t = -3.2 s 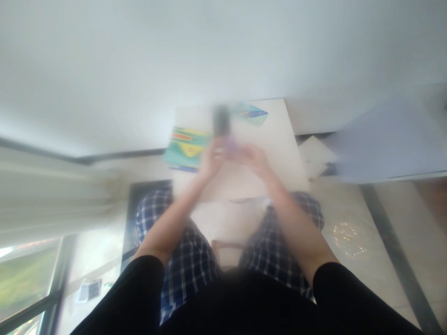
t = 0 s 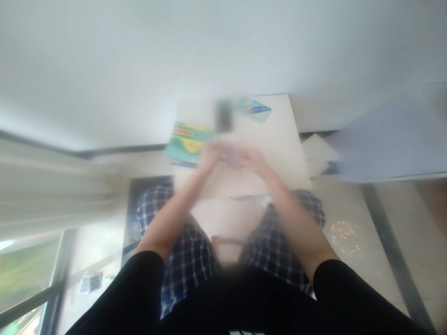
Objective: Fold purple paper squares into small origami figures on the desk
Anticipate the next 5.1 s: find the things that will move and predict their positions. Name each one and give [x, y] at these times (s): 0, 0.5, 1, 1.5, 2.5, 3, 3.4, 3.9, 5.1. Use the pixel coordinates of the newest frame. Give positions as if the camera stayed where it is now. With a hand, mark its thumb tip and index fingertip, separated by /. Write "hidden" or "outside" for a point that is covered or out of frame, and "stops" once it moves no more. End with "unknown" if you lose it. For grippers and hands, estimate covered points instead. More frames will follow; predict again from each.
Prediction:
purple origami paper: [233, 156] [237, 153] [234, 145] [234, 146] [230, 147] [227, 150] [231, 152] [236, 153] [234, 148]
left hand: [230, 147]/[229, 147] [234, 149]/[232, 147] [233, 151]/[231, 154] [236, 156]/[234, 154] [232, 153]/[231, 154] [233, 157]/[231, 157] [232, 152]/[228, 155] [232, 155]/[228, 160] [234, 145]/[233, 140]
right hand: [233, 158]/[232, 158] [231, 162]/[231, 155] [238, 151]/[238, 153] [238, 147]/[239, 153] [229, 160]/[233, 166] [236, 156]/[237, 163] [237, 154]/[237, 160] [239, 149]/[239, 158] [234, 139]/[229, 138]

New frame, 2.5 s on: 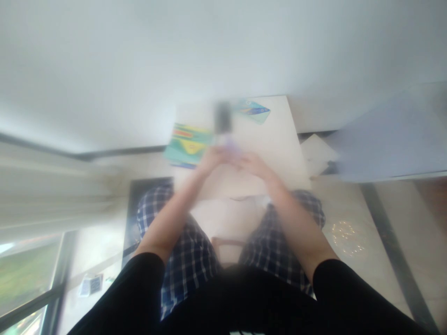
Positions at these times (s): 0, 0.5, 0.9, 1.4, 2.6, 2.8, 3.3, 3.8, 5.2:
purple origami paper: [230, 148] [227, 151] [230, 153] [235, 154] [233, 149] [236, 149] [237, 154] stops
left hand: [232, 154]/[231, 155] [233, 158]/[231, 158] [231, 153]/[228, 156] [232, 156]/[228, 161] [233, 146]/[232, 141] [234, 141]/[231, 143] [236, 144]/[233, 145] stops
right hand: [229, 161]/[232, 167] [235, 157]/[236, 164] [236, 155]/[236, 161] [239, 150]/[238, 159] [233, 141]/[228, 139] [235, 141]/[230, 144] [236, 140]/[236, 146] [239, 142]/[238, 148] [239, 145]/[239, 147]

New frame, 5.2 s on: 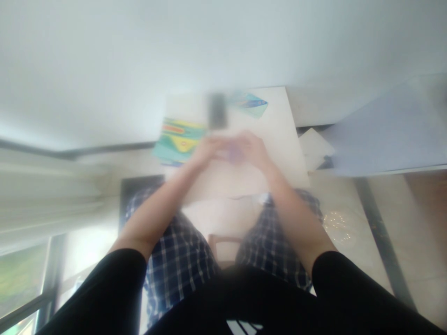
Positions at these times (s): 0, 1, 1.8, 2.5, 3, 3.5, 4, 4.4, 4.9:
left hand: [231, 141]/[231, 143] [232, 141]/[231, 145] [231, 142]/[230, 146] [233, 142]/[231, 145] [231, 150]/[230, 148] [229, 143]/[230, 145] stops

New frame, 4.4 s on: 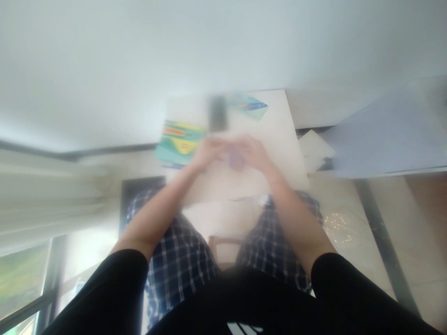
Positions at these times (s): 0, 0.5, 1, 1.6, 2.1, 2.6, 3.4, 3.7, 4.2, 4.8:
purple origami paper: [236, 158] [236, 159] [233, 158] [230, 153] [229, 148] [231, 149] [222, 149] [229, 140] [230, 138] [234, 135]
left hand: [230, 144]/[231, 147] [230, 145]/[228, 150] [230, 143]/[229, 145] [225, 142]/[225, 142] [225, 139]/[225, 141] [230, 145]/[228, 142] [223, 133]/[221, 138] [228, 147]/[227, 141] [225, 144]/[225, 141] [229, 144]/[230, 139]
right hand: [236, 147]/[234, 147] [234, 148]/[232, 149] [233, 147]/[232, 146] [227, 150]/[230, 153] [225, 155]/[226, 153] [230, 155]/[230, 155] [228, 151]/[225, 152] [236, 143]/[230, 144] [232, 150]/[229, 143] [236, 145]/[233, 140]

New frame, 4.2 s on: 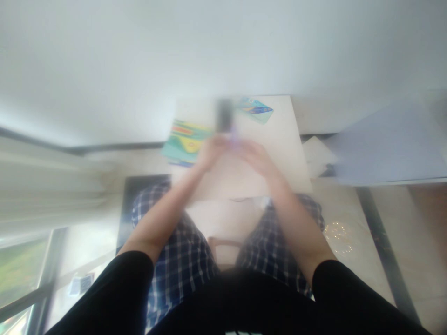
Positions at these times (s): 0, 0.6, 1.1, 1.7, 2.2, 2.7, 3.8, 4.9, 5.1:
left hand: [230, 146]/[229, 143] [234, 146]/[235, 141] [232, 147]/[231, 137] [234, 149]/[230, 136] [234, 152]/[233, 145] [239, 157]/[238, 144] [229, 142]/[228, 133] [232, 149]/[229, 138] [235, 149]/[233, 141]
right hand: [237, 151]/[234, 144] [241, 147]/[238, 142] [238, 148]/[239, 145] [241, 150]/[238, 135] [239, 149]/[237, 142] [239, 150]/[234, 140] [238, 148]/[238, 151] stops

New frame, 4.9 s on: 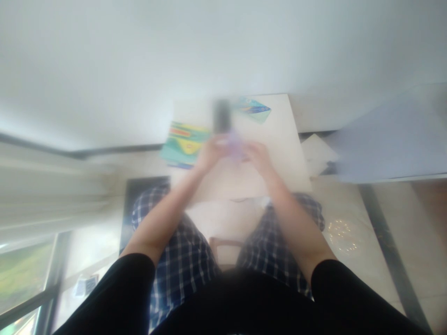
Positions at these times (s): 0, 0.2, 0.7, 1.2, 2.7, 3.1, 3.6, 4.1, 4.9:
purple origami paper: [235, 146] [235, 146] [231, 144] [227, 142] [223, 139] [222, 139] [230, 143] stops
left hand: [230, 149]/[228, 138] [234, 150]/[231, 142] [232, 150]/[229, 150] [230, 146]/[226, 149] [224, 140]/[221, 145] [221, 139]/[221, 143] [230, 147]/[227, 149] [229, 146]/[226, 149] [228, 145]/[226, 145]
right hand: [238, 144]/[240, 152] [239, 143]/[240, 152] [229, 155]/[231, 153] [229, 157]/[232, 160] [228, 158]/[229, 165] [228, 163]/[231, 168] [225, 161]/[229, 165] [226, 164]/[230, 166] [230, 152]/[230, 159]

